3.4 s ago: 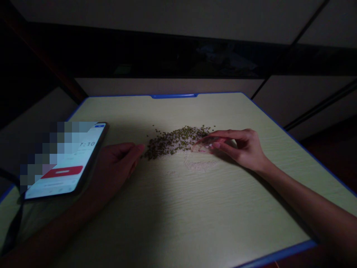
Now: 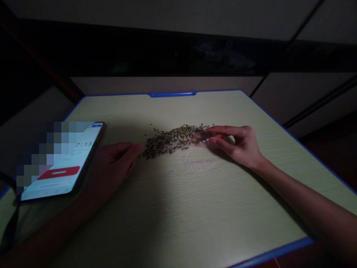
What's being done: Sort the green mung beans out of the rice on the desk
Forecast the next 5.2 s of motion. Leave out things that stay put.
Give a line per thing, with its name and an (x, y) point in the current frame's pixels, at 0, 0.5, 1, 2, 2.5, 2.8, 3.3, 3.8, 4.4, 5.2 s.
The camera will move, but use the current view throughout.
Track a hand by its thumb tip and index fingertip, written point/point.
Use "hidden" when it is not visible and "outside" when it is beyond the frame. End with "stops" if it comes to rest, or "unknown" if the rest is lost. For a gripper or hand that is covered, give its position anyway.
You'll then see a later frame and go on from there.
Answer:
clear plastic ruler: (200, 138) (200, 139) (199, 142) (202, 140) (202, 139) (201, 140) (199, 140) (199, 142) (197, 145) (197, 142)
right hand: (212, 139)/(204, 132) (212, 139)/(204, 132) (212, 141)/(204, 135) (214, 140)/(205, 134) (213, 139)/(205, 132) (212, 140)/(204, 134) (210, 141)/(202, 133) (211, 142)/(202, 136) stops

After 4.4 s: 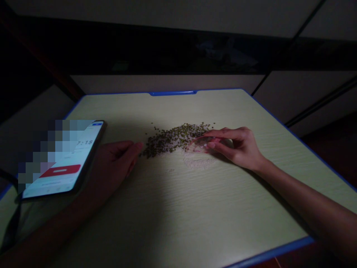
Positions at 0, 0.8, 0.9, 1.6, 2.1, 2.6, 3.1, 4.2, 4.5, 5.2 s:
clear plastic ruler: (197, 144) (198, 141) (198, 141) (202, 137) (201, 138) (198, 143) (199, 141) (200, 139) (200, 141) (199, 142)
right hand: (209, 144)/(201, 138) (210, 142)/(201, 135) (211, 141)/(203, 134) (214, 138)/(206, 131) (213, 139)/(204, 132) (210, 142)/(202, 136) (210, 141)/(202, 134) (212, 140)/(204, 133) (212, 140)/(204, 133) (210, 142)/(202, 135)

